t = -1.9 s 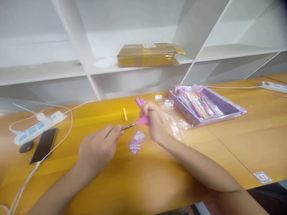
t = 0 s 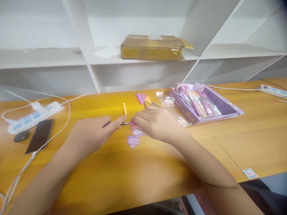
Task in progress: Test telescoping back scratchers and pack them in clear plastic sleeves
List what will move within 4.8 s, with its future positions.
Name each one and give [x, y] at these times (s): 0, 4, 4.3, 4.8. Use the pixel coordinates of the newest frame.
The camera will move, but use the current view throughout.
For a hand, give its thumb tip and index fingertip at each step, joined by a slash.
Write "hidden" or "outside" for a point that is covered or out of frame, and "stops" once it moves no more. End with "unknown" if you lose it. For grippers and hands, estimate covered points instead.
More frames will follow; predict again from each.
pink telescoping back scratcher: [122, 124] [124, 93] [127, 97] [122, 105]
right hand: [132, 127]/[139, 126] [193, 77]/[195, 82] [185, 81]/[187, 85] [168, 91]/[169, 96]

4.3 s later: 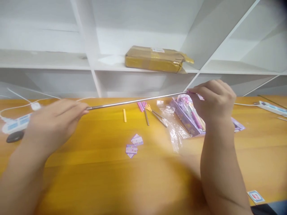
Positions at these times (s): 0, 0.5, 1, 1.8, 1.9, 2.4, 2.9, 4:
pink telescoping back scratcher: [128, 103] [122, 111] [123, 117] [118, 121] [119, 121] [120, 122] [120, 124] [118, 141]
left hand: [85, 112]/[88, 109] [97, 118]/[102, 115] [100, 123]/[107, 122] [100, 125]/[107, 123] [100, 126]/[107, 124] [103, 129]/[108, 126] [104, 132]/[109, 129] [119, 143]/[123, 140]
right hand: [186, 91]/[188, 94] [169, 99]/[170, 104] [164, 108]/[164, 113] [160, 113]/[162, 120] [160, 113]/[161, 121] [158, 112]/[162, 123] [157, 113]/[163, 126] [134, 135]/[138, 144]

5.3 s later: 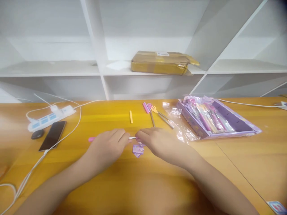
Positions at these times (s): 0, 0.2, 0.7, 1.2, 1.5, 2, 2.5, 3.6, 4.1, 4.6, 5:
pink telescoping back scratcher: [123, 139] [126, 139] [133, 136] [122, 131] [123, 123] [125, 95] [134, 93] [136, 94] [127, 87] [121, 89] [120, 92]
left hand: [129, 140]/[124, 142] [130, 139]/[125, 142] [140, 136]/[129, 139] [130, 132]/[121, 133] [127, 126]/[119, 126] [73, 97]/[73, 97] [82, 97]/[78, 99] [85, 98]/[82, 98] [69, 90]/[62, 89] [66, 94]/[67, 96] [70, 94]/[72, 96]
right hand: [144, 141]/[145, 145] [148, 142]/[146, 146] [154, 136]/[159, 147] [146, 132]/[145, 136] [144, 125]/[139, 126] [195, 91]/[187, 93] [216, 89]/[208, 88] [226, 95]/[221, 89] [224, 88]/[218, 83] [231, 88]/[222, 84] [222, 86]/[214, 86]

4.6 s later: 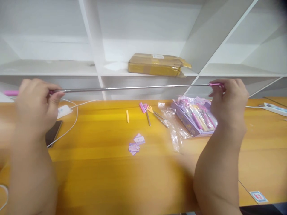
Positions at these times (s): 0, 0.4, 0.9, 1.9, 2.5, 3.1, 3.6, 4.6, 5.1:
pink telescoping back scratcher: [117, 88] [116, 91] [117, 110] [115, 119] [110, 118] [112, 116] [114, 116] [129, 95] [129, 93]
left hand: [62, 93]/[63, 94] [66, 93]/[68, 94] [117, 110]/[118, 114] [121, 120]/[121, 119] [114, 120]/[121, 118] [114, 117]/[121, 116] [115, 116]/[122, 116] [70, 96]/[72, 96] [82, 98]/[82, 93]
right hand: [216, 88]/[208, 84] [208, 86]/[202, 86] [144, 106]/[135, 109] [140, 120]/[131, 120] [133, 120]/[129, 119] [133, 118]/[131, 117] [134, 117]/[132, 116] [202, 93]/[199, 94] [206, 92]/[205, 87]

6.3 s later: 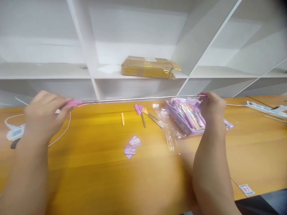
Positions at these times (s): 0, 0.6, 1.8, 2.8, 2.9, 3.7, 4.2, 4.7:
pink telescoping back scratcher: [130, 99] [114, 109] [120, 114] [117, 114] [118, 115] [132, 124] [150, 114] [135, 135]
clear plastic sleeve: [168, 131] [168, 131] [168, 131] [167, 119] [166, 117] [138, 99] [87, 88] [62, 99]
left hand: [73, 102]/[71, 102] [103, 114]/[101, 112] [112, 121]/[112, 119] [115, 125]/[119, 122] [121, 128]/[121, 123] [137, 138]/[133, 146] [109, 116]/[109, 121] [93, 109]/[95, 116]
right hand: [206, 100]/[197, 96] [152, 108]/[144, 104] [154, 105]/[156, 106] [174, 110]/[176, 115] [168, 114]/[171, 121] [134, 114]/[135, 124] [149, 102]/[143, 115] [127, 136]/[131, 146]

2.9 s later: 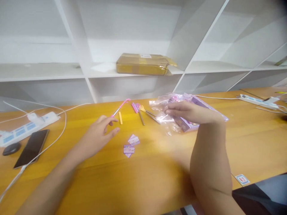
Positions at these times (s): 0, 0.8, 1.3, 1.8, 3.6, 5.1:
pink telescoping back scratcher: [114, 115] [128, 124] [146, 112] [131, 135] hidden [96, 121]
clear plastic sleeve: [162, 115] [133, 98] [79, 89] [51, 101] [37, 103] [79, 117]
left hand: [118, 128]/[118, 123] [134, 138]/[131, 146] [104, 117]/[104, 122] [86, 110]/[89, 117] [99, 117]/[100, 118] [113, 123]/[114, 126]
right hand: [165, 111]/[168, 118] [130, 113]/[132, 123] [144, 101]/[139, 114] [123, 137]/[129, 146] unknown

